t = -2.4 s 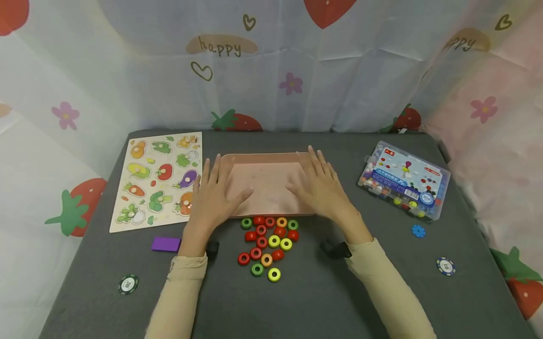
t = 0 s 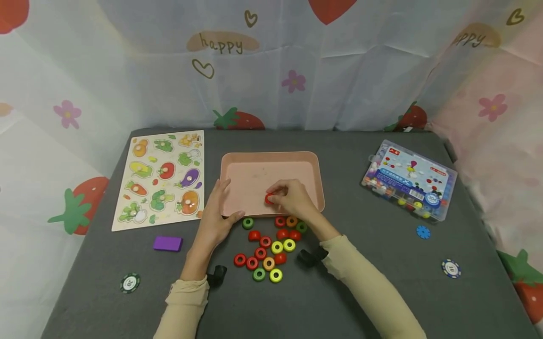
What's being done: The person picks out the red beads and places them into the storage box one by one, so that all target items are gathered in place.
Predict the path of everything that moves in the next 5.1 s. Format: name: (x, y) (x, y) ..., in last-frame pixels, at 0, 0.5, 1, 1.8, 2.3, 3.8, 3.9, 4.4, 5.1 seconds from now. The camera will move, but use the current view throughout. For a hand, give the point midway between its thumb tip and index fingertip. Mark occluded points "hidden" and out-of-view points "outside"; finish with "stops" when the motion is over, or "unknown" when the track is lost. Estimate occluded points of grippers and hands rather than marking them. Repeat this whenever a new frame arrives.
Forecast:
red ring bead: (282, 234) (282, 234) (282, 234) (282, 219) (284, 205) stops
red ring bead: (255, 235) (255, 235) (255, 235) (255, 235) (255, 235) (255, 234) (257, 227) (281, 191) (281, 194)
right hand: (265, 194) (268, 196) (278, 231) (277, 216) (280, 198) (254, 228) (257, 222) (278, 188) (279, 190)

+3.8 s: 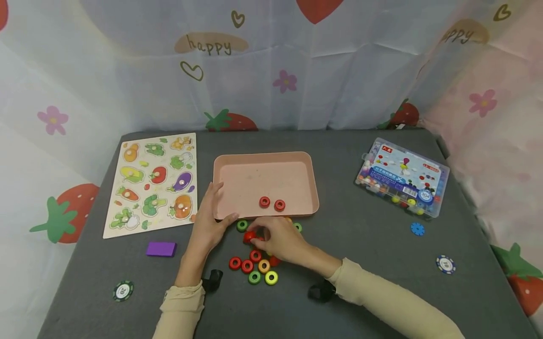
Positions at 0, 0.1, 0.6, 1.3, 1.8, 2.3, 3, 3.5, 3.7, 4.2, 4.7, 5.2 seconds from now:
red ring bead: (249, 236) (251, 229) (275, 192) (275, 195) stops
red ring bead: (289, 237) (289, 237) (289, 237) (289, 237) (289, 237) (289, 237) (289, 238) (290, 199) (291, 191) (289, 197) stops
right hand: (248, 231) (251, 224) (271, 189) (273, 191) (275, 194) (282, 229) (283, 235) (284, 198) (285, 189) (283, 191) (283, 192) (270, 223)

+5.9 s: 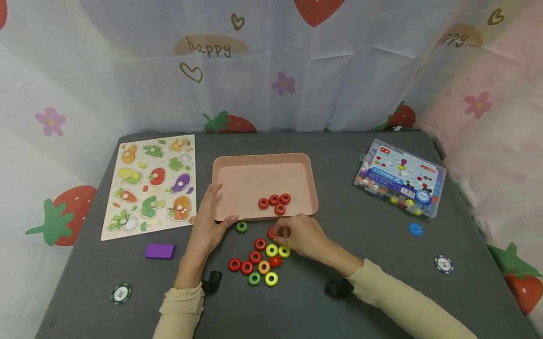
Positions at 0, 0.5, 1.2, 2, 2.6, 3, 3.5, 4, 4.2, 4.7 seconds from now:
red ring bead: (272, 234) (275, 217) (291, 204) (290, 210) stops
red ring bead: (260, 245) (260, 245) (260, 245) (260, 245) (258, 245) (254, 226) (256, 208) (256, 212) stops
right hand: (271, 234) (274, 218) (284, 203) (252, 241) (252, 241) (250, 224) (250, 207) (251, 207) (252, 207) (262, 228)

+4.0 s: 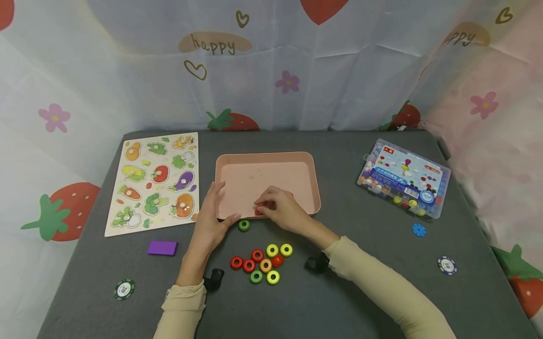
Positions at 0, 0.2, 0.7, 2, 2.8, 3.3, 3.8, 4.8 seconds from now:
red ring bead: (277, 260) (277, 260) (277, 260) (270, 213) (264, 205) (269, 210) stops
right hand: (254, 205) (255, 205) (265, 227) (265, 209) (261, 200) (266, 204) (245, 226) (248, 244)

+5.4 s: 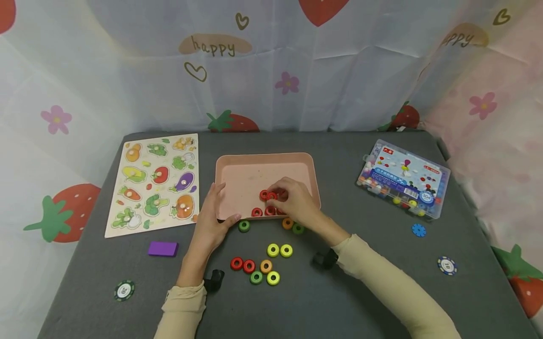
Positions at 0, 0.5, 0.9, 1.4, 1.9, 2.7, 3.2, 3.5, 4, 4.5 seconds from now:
red ring bead: (249, 266) (249, 266) (249, 266) (248, 266) (252, 269) (258, 199) (261, 204) stops
right hand: (264, 196) (269, 189) (263, 196) (246, 260) (247, 255) (252, 198) (256, 198) (257, 198) (241, 236) (236, 257)

